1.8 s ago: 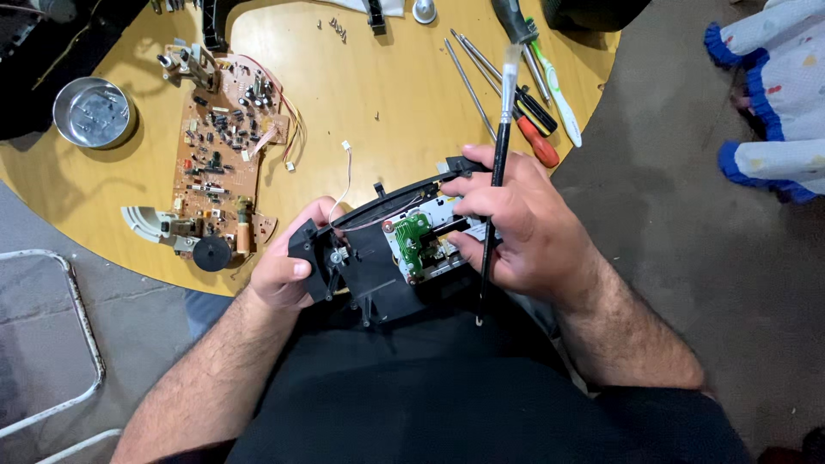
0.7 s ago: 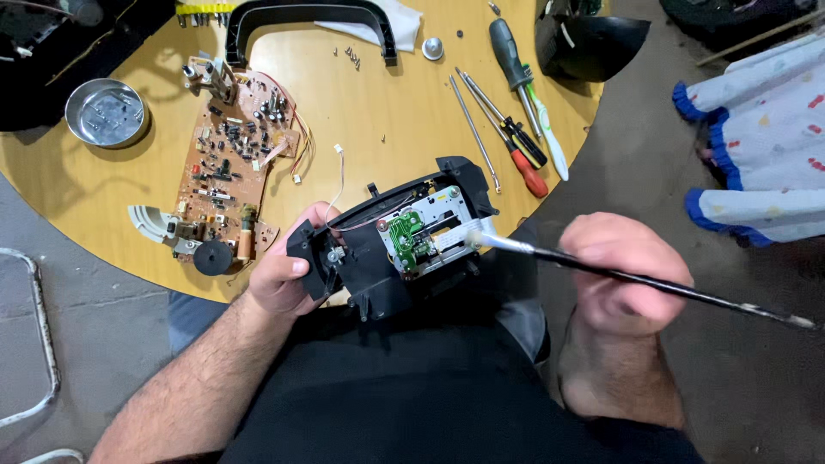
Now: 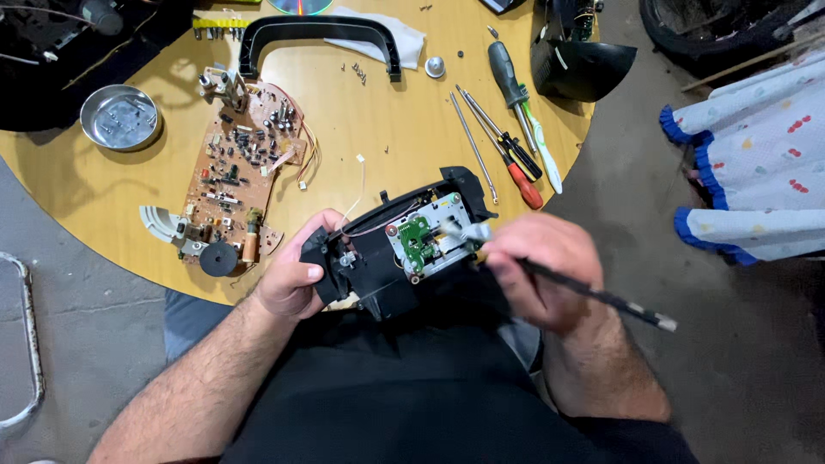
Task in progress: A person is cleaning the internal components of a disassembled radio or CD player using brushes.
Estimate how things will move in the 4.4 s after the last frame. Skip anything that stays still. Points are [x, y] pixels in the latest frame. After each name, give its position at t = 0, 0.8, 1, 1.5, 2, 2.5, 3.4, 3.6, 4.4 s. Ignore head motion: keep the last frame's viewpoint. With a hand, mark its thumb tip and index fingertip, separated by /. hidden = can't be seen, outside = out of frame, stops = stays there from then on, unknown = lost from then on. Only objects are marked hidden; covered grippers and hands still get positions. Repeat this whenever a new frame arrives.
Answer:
black CD drive assembly: [398, 251] [396, 247] [400, 248] [399, 244] [396, 223] [395, 237] [396, 189] [383, 192] [407, 243]
black-handled paintbrush: [557, 277] [639, 284] [639, 242] [534, 226] [582, 257] [595, 226] [516, 214] [501, 230] [507, 255]
left hand: [325, 278]/[344, 238] [326, 277]/[346, 236] [327, 274]/[348, 233] [329, 275]/[346, 234] [329, 283]/[338, 232] [307, 268]/[338, 220] [361, 261]/[375, 222] [367, 259]/[374, 221] [370, 277]/[370, 240]
right hand: [487, 260]/[485, 259] [575, 267]/[553, 257] [599, 280]/[579, 259] [483, 236]/[493, 236] [565, 344]/[553, 287] [531, 287]/[553, 228] [482, 219]/[493, 196] [469, 231]/[480, 209] [442, 322]/[460, 280]

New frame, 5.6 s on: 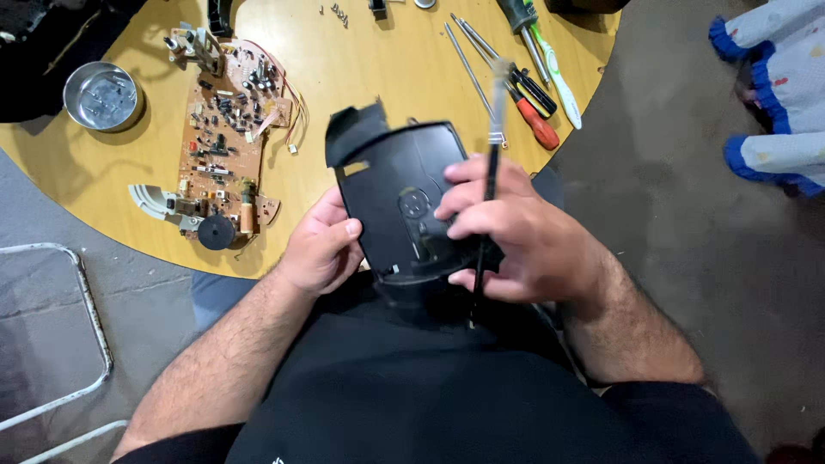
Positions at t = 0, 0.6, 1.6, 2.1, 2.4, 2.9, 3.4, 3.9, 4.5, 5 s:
black CD drive assembly: [405, 206] [373, 212] [385, 198] [383, 224] [371, 219] [363, 234] stops
black-handled paintbrush: [489, 196] [508, 160] [492, 171] [482, 201] [473, 135] [448, 135] [446, 148] stops
left hand: [360, 226]/[374, 185] [344, 217]/[384, 224] [337, 251]/[342, 220] [361, 262]/[371, 220] [338, 238]/[362, 195] [330, 252]/[367, 200] [327, 264]/[367, 215] [327, 258]/[367, 207] [321, 260]/[369, 200] [320, 260]/[370, 200]
right hand: [452, 280]/[454, 238] [432, 248]/[441, 205] [446, 183]/[459, 158] [435, 229]/[451, 177] [412, 216]/[425, 180] [397, 216]/[408, 196] [401, 214]/[414, 202] [408, 222]/[419, 201] [403, 215]/[417, 199] [395, 206]/[422, 201]

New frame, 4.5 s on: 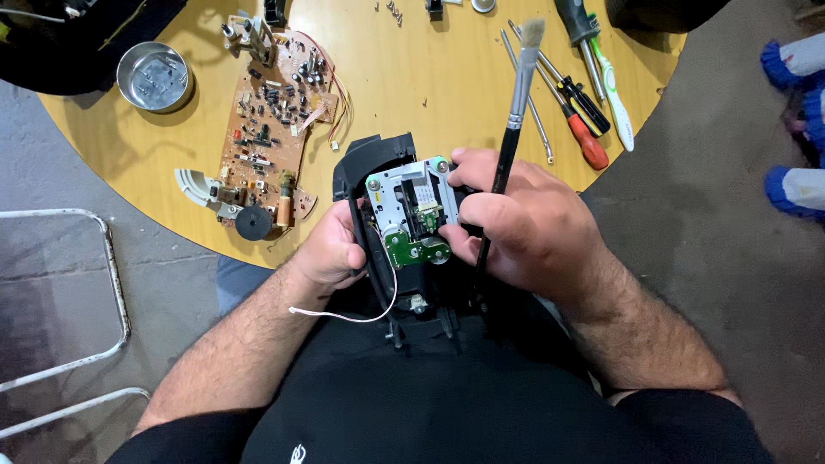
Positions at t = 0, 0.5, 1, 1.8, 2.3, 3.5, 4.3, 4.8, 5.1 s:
black-handled paintbrush: [504, 161] [505, 160] [510, 155] [511, 155] [658, 212] [591, 199] [524, 215] [533, 266] [500, 258]
left hand: [359, 263]/[409, 205] [359, 263]/[411, 205] [361, 267]/[412, 206] [359, 274]/[408, 219] [363, 269]/[401, 215] [377, 246]/[396, 201] [360, 230]/[385, 188] [365, 234]/[387, 195] [366, 233]/[388, 194]
right hand: [448, 225]/[467, 212] [440, 216]/[472, 214] [440, 200]/[477, 224] [434, 213]/[457, 209] [707, 315]/[641, 223] [488, 216]/[487, 227] [435, 228]/[437, 222] [443, 256]/[450, 256] [430, 235]/[412, 231]

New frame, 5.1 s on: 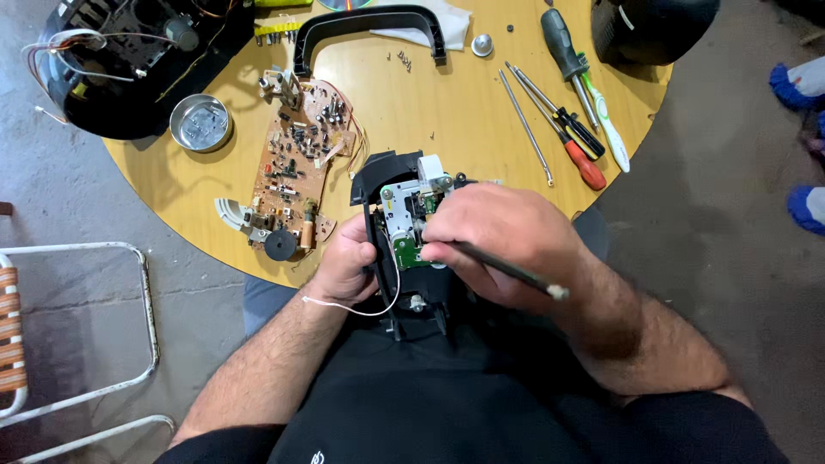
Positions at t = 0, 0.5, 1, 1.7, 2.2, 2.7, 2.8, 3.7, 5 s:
black CD drive assembly: [416, 241] [421, 243] [422, 242] [429, 244] [438, 244] [420, 249] [421, 250] stops
black-handled paintbrush: [492, 262] [549, 278] [539, 284] [629, 293] [510, 189] [478, 193] [479, 194] [480, 198] [474, 230]
left hand: [380, 250]/[400, 217] [380, 250]/[401, 220] [380, 251]/[404, 218] [378, 253]/[409, 226] [396, 249]/[413, 222] [398, 255]/[415, 227] [399, 260]/[415, 229] stops
right hand: [431, 243]/[417, 240] [473, 264]/[463, 266] [464, 265]/[457, 260] [571, 291]/[556, 272] [440, 241]/[468, 201] [432, 215]/[440, 198] [435, 215]/[443, 200] [438, 224]/[448, 222] [442, 245]/[445, 246]

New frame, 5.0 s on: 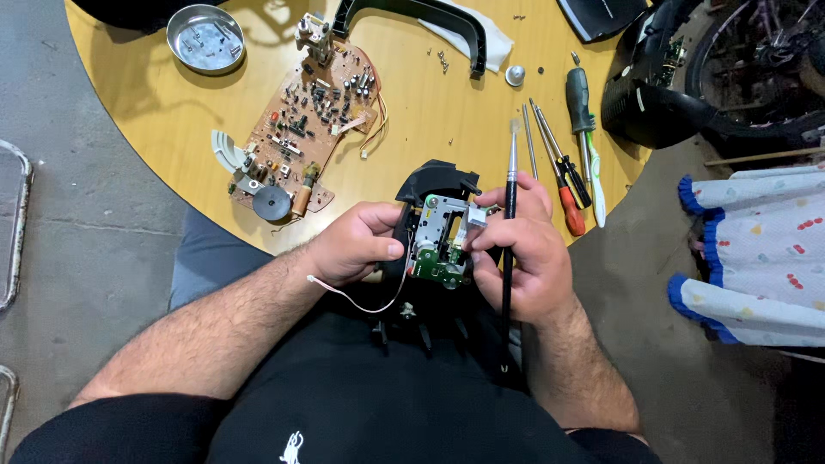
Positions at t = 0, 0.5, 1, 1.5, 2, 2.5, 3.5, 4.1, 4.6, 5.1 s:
black CD drive assembly: [437, 254] [438, 249] [441, 246] [441, 244] [441, 240] [441, 240] [440, 241] [440, 244] [441, 241] [443, 237]
black-handled paintbrush: [509, 242] [511, 238] [538, 210] [516, 278] [552, 262] [596, 318] [565, 295] [559, 295] [566, 298] [574, 295]
left hand: [411, 255]/[431, 220] [405, 252]/[423, 221] [409, 242]/[429, 213] [407, 241]/[426, 214] [402, 239]/[422, 214] [400, 240]/[418, 218] [403, 242]/[421, 222] [405, 242]/[423, 221] [402, 239]/[420, 220] [400, 238]/[418, 218]
right hand: [470, 248]/[477, 250] [470, 246]/[475, 245] [463, 217]/[498, 212] [463, 282]/[476, 300] [496, 293]/[507, 288] [530, 315]/[521, 278] [476, 263]/[467, 246] [467, 269]/[459, 258] [482, 265]/[472, 252] [499, 283]/[485, 262]

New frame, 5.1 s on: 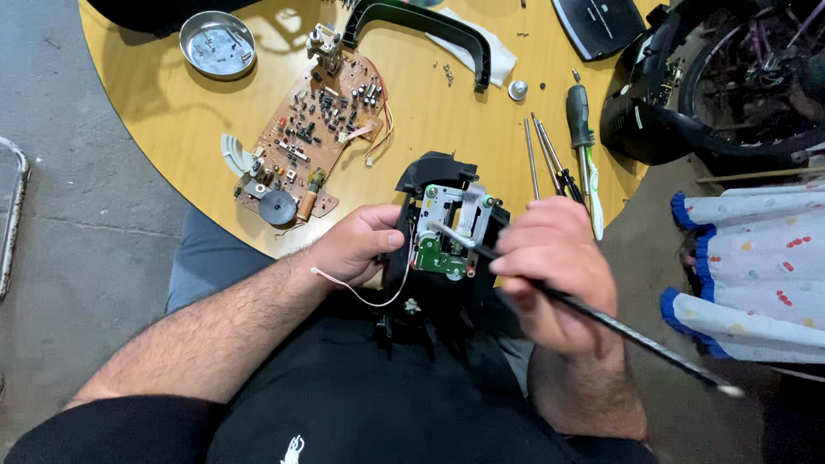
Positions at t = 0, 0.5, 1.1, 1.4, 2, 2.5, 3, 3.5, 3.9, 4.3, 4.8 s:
black-handled paintbrush: [580, 305] [560, 303] [529, 352] [547, 347] [552, 358] [623, 344] [635, 329] [647, 327] [641, 331] [610, 293] [583, 286]
left hand: [403, 246]/[421, 226] [416, 240]/[428, 214] [413, 218]/[419, 208] [413, 221]/[418, 212] [413, 222]/[417, 210] [406, 230]/[420, 206] [407, 242]/[422, 215] [409, 238]/[423, 214] [399, 237]/[412, 217] [402, 233]/[419, 210] [404, 242]/[420, 219]
right hand: [507, 292]/[492, 271] [527, 296]/[530, 275] [478, 327]/[475, 310] [472, 315]/[482, 293] [484, 325]/[478, 304] [555, 330]/[536, 303] [555, 305]/[535, 294] [574, 305]/[548, 295] [568, 312]/[544, 298] [516, 267]/[506, 255] [491, 258]/[480, 257]

